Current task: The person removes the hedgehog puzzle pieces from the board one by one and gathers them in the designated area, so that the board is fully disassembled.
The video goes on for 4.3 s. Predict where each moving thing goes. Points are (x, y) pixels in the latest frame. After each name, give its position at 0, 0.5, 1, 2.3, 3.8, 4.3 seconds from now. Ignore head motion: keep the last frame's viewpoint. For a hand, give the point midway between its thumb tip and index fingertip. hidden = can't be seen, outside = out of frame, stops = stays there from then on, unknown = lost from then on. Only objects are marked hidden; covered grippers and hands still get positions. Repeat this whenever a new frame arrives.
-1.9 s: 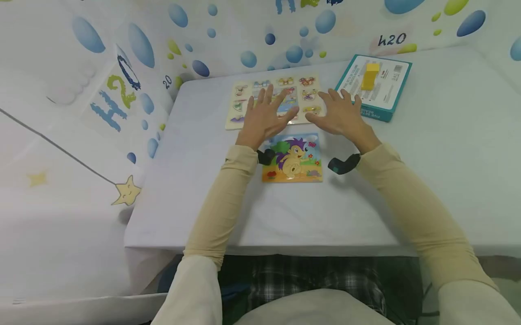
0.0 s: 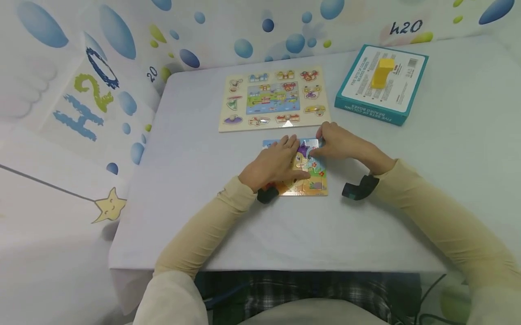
puzzle piece with cloud and pink butterfly: (312, 147) (312, 148) (312, 148) (331, 137) (370, 135) (370, 137)
right hand: (309, 147) (309, 148) (308, 150) (326, 136) (359, 138) (362, 141)

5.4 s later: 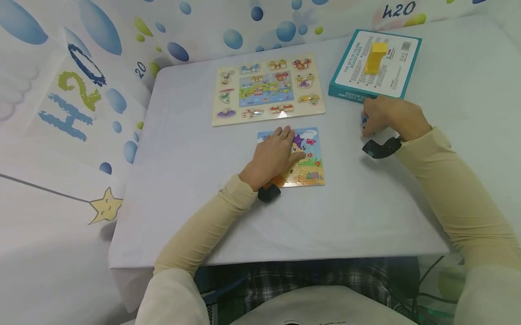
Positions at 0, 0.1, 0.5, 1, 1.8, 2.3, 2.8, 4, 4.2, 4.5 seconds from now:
puzzle piece with purple hedgehog spikes: (296, 137) (296, 137) (296, 137) (296, 137) (280, 141) (279, 140) (280, 139) (338, 125) (342, 125) (344, 126)
left hand: (293, 142) (293, 143) (281, 142) (277, 143) (271, 140) stops
right hand: (361, 128) (361, 129) (313, 131) (286, 144) (283, 143) (281, 137) (278, 141) (334, 125) (338, 127) (341, 128)

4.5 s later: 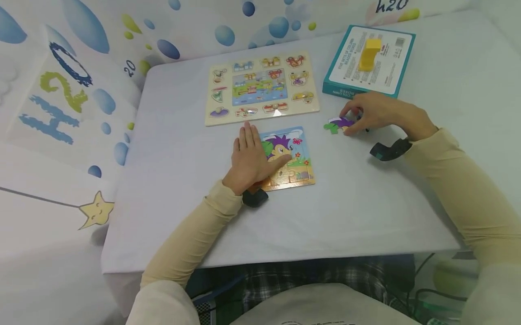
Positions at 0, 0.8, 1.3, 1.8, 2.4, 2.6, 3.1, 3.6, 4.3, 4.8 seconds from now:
puzzle piece with green treetop and sky: (265, 144) (265, 144) (265, 144) (265, 144) (265, 144) (265, 144) (265, 144) (242, 147) stops
right hand: (335, 126) (335, 126) (335, 126) (350, 112) (299, 130) (272, 138) (249, 140) stops

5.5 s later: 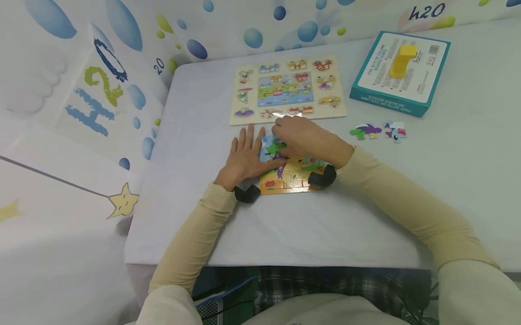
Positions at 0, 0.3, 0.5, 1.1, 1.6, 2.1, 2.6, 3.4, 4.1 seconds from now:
puzzle piece with green treetop and sky: (274, 145) (290, 132) (318, 128) (337, 133) stops
right hand: (273, 145) (291, 133) (316, 130) (337, 134) (337, 134) (337, 135) (335, 133) (267, 164) (269, 164)

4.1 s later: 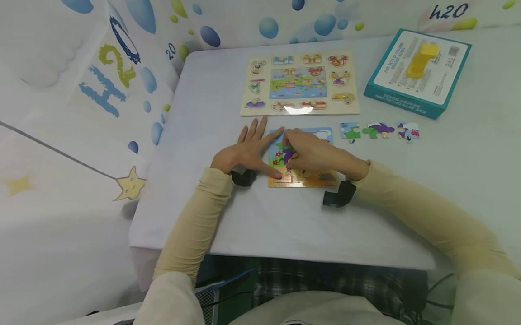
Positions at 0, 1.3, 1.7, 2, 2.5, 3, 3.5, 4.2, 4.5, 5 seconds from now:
puzzle piece with red flower and purple spikes: (282, 157) (294, 148) (344, 146) (353, 153) (354, 155) (355, 155) (355, 156) stops
right hand: (279, 157) (290, 148) (334, 148) (348, 153) (351, 159) (351, 160) (350, 158) (303, 158) (299, 162) (298, 158)

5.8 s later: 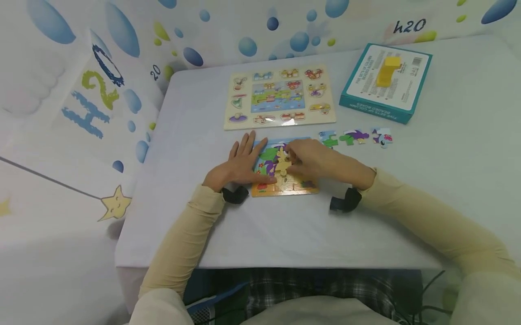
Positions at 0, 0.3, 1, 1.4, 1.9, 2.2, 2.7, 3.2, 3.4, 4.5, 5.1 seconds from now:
puzzle piece with yellow hedgehog body: (282, 162) (299, 142) (362, 158) (363, 158) (363, 158) (364, 158) hidden hidden hidden hidden (365, 159)
puzzle piece with hedgehog snout and flowers: (304, 164) (304, 164) (304, 164) (304, 164) (304, 164) (304, 164) (304, 164) (305, 165) (305, 164) (305, 162) (386, 152)
right hand: (281, 162) (299, 144) (362, 160) (363, 161) (363, 161) (361, 158) (306, 164) (302, 165) (302, 166) (300, 163) (379, 156)

